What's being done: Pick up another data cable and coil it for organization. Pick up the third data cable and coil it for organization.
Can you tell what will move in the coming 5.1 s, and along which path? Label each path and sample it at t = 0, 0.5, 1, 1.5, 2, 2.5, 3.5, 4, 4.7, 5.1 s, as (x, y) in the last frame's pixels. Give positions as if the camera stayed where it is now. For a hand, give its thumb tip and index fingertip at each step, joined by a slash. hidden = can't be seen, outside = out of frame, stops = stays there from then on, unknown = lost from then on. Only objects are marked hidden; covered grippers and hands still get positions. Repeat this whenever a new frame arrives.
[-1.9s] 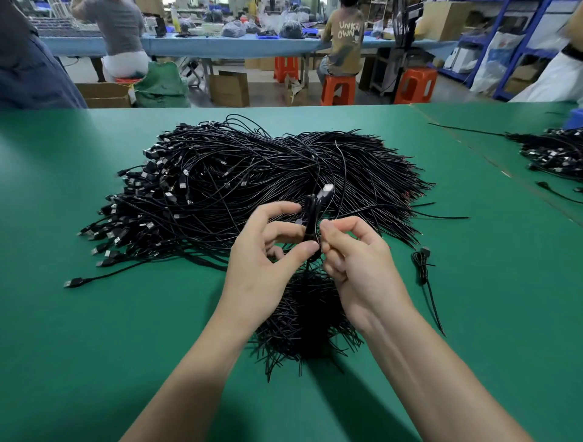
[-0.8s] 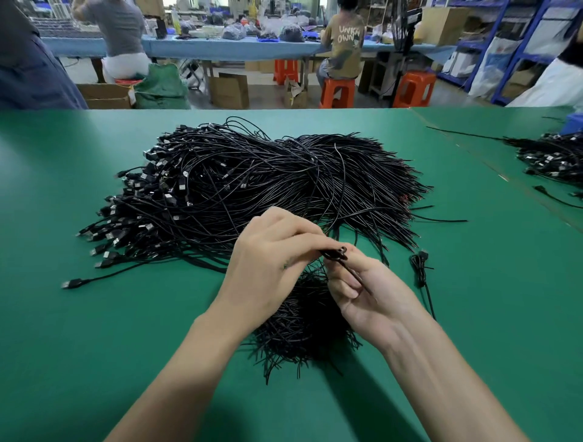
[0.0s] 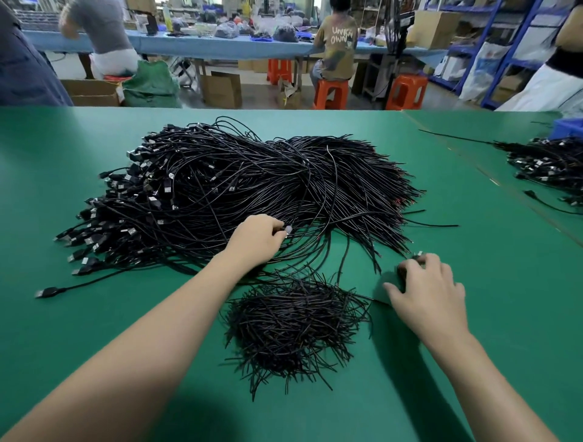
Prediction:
black USB data cable: (288, 231) (295, 230) (307, 246) (322, 244) (329, 280) (304, 241) (329, 221) (287, 247) (299, 223) (285, 259)
left hand: (285, 229)/(282, 225) (297, 225)/(291, 220) (308, 267)/(302, 257) (290, 248)/(317, 221) (328, 273)/(324, 277) (291, 223)/(296, 229) (290, 226)/(305, 230) (292, 213)/(266, 235) (285, 260)/(281, 271) (277, 253)/(258, 241)
right hand: (387, 281)/(404, 268) (313, 242)/(310, 244) (312, 208)/(282, 227) (313, 227)/(329, 276) (317, 295)/(310, 341) (304, 241)/(330, 290) (348, 148)/(317, 161) (291, 201)/(270, 267) (287, 224)/(292, 243) (272, 260)/(259, 288)

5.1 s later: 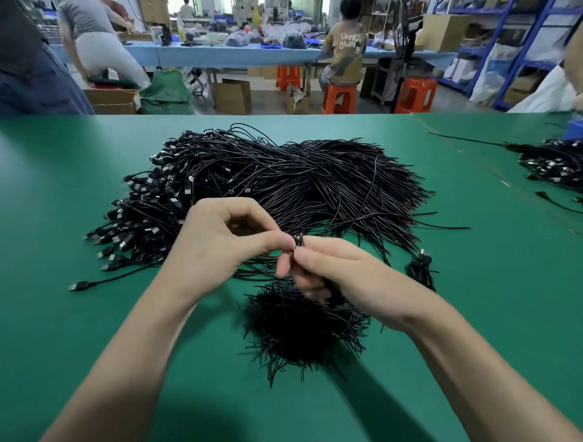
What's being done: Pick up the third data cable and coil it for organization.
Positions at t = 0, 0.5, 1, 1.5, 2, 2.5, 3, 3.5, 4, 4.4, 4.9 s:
black USB data cable: (304, 251) (312, 261) (303, 251) (315, 235) (315, 223) (312, 226) (329, 237) (330, 242) (318, 242) (322, 242) (313, 247)
black twist tie: hidden hidden hidden hidden hidden hidden hidden (281, 281) (315, 250) (319, 250) (320, 258)
left hand: (298, 245)/(280, 235) (303, 223)/(308, 229) (308, 206)/(310, 218) (314, 198)/(323, 211) (323, 209)/(319, 234) (314, 217)/(320, 229) (296, 285)/(270, 291) (282, 274)/(283, 276) (312, 252)/(320, 247) (311, 259)/(323, 247) (315, 254)/(320, 264)
right hand: (292, 252)/(281, 277) (300, 245)/(286, 265) (314, 228)/(311, 256) (299, 238)/(299, 267) (310, 238)/(310, 231) (318, 237)/(311, 238) (337, 244)/(335, 271) (337, 248)/(336, 277) (322, 249)/(325, 277) (329, 247)/(322, 276) (320, 254)/(316, 283)

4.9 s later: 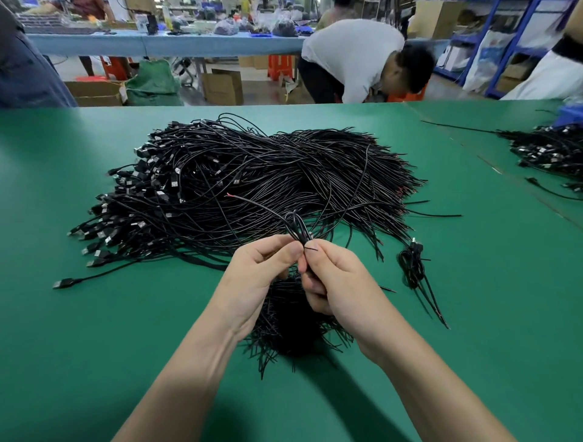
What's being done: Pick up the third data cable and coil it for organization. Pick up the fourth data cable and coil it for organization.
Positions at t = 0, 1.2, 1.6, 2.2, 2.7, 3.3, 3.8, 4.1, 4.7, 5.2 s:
black USB data cable: (301, 237) (304, 265) (305, 236) (314, 246) (307, 237) (316, 244) (365, 238) (409, 254) (391, 255) (394, 260)
black USB data cable: hidden hidden hidden hidden hidden hidden hidden hidden (233, 175) (238, 199)
black twist tie: (308, 248) (301, 249) (311, 239) (312, 236) (312, 234) (319, 235) hidden hidden hidden hidden
left hand: (303, 244)/(308, 254) (305, 245)/(314, 258) (295, 244)/(309, 232) (292, 240)/(313, 217) (312, 250)/(301, 208) (309, 230)/(318, 231) (361, 240)/(357, 218) (302, 201)/(310, 197) (230, 168)/(229, 167) (229, 206)/(241, 208)
right hand: (307, 245)/(304, 274) (303, 240)/(311, 245) (311, 219)/(313, 234) (305, 226)/(310, 233) (316, 212)/(320, 224) (319, 224)/(325, 233) (366, 217)/(355, 231) (398, 248)/(404, 254) (378, 256)/(390, 246) (281, 192)/(262, 216)

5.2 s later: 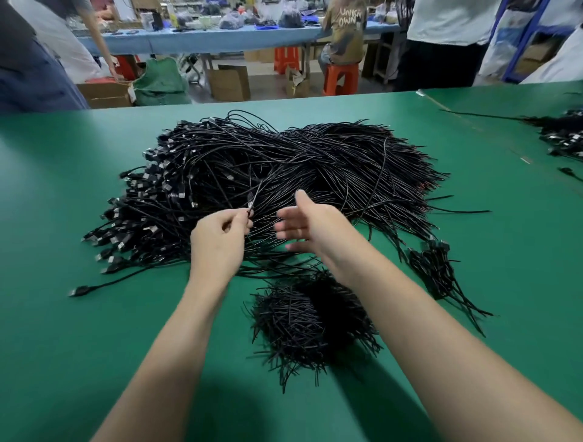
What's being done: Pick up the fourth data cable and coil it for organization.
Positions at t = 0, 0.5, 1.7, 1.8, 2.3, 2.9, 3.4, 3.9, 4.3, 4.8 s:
black USB data cable: (252, 202) (290, 213) (318, 212) (328, 213) (339, 253) (347, 219) (338, 233) (326, 222) (318, 242) (328, 271)
left hand: (243, 210)/(256, 211) (245, 203)/(265, 213) (292, 149)/(306, 153) (293, 142)/(307, 146) (294, 256)/(313, 241) (296, 169)/(308, 182) (313, 172)/(310, 201) (321, 231)/(308, 243) (302, 216)/(269, 189) (315, 228)/(316, 244)
right hand: (298, 194)/(278, 220) (282, 180)/(259, 198) (311, 210)/(281, 230) (317, 227)/(295, 250) (345, 166)/(306, 174) (333, 168)/(315, 210) (327, 193)/(308, 246) (314, 211)/(317, 248) (303, 240)/(296, 267) (308, 249)/(296, 271)

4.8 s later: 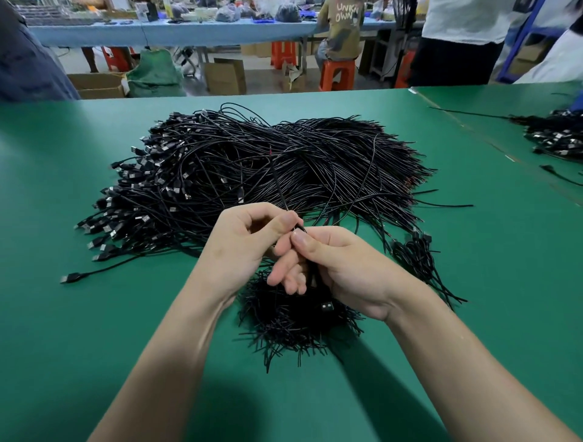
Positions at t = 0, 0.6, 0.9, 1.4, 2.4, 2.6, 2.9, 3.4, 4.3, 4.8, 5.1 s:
black USB data cable: (308, 255) (301, 242) (300, 241) (310, 225) (307, 219) (325, 219) (321, 221) (316, 225) (321, 222) (302, 225) (299, 228)
black twist tie: hidden hidden hidden hidden hidden hidden hidden (278, 264) (313, 233) (305, 232) (310, 240)
left hand: (296, 214)/(298, 230) (302, 201)/(310, 214) (295, 202)/(304, 215) (297, 203)/(314, 207) (301, 213)/(315, 206) (285, 256)/(282, 256) (287, 274)/(282, 267) (273, 267)/(274, 270) (308, 244)/(321, 225) (311, 232)/(313, 224) (308, 229)/(311, 236)
right hand: (290, 234)/(278, 255) (303, 218)/(300, 240) (286, 243)/(290, 268) (304, 222)/(305, 243) (312, 226)/(311, 254) (328, 221)/(323, 250) (327, 223)/(320, 253) (320, 228)/(315, 258) (324, 224)/(325, 257) (309, 229)/(309, 262) (304, 230)/(305, 266)

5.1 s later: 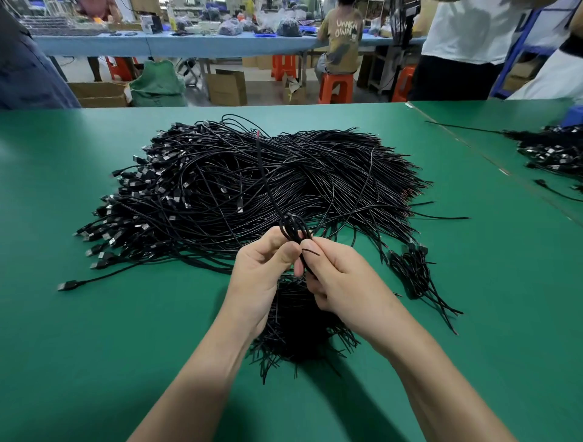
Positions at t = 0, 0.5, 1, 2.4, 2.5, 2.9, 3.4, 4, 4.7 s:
black USB data cable: (297, 239) (310, 242) (307, 247) (312, 236) (315, 230) (316, 242) (325, 240) (346, 244) (393, 254)
black twist tie: (308, 251) (311, 236) (313, 240) (319, 236) (321, 236) hidden hidden hidden hidden
left hand: (306, 240)/(309, 247) (307, 231)/(317, 251) (310, 231)/(313, 254) (313, 242)/(296, 198) (314, 241)/(310, 200) (310, 231)/(320, 237) (307, 240)/(322, 225) (321, 246)/(343, 239) (243, 197)/(237, 189)
right hand: (302, 241)/(302, 276) (314, 240)/(308, 264) (306, 247)/(299, 271) (321, 223)/(327, 233) (322, 224)/(327, 235) (321, 221)/(328, 230) (320, 235)/(327, 236) (346, 227)/(329, 238) (392, 250)/(399, 253)

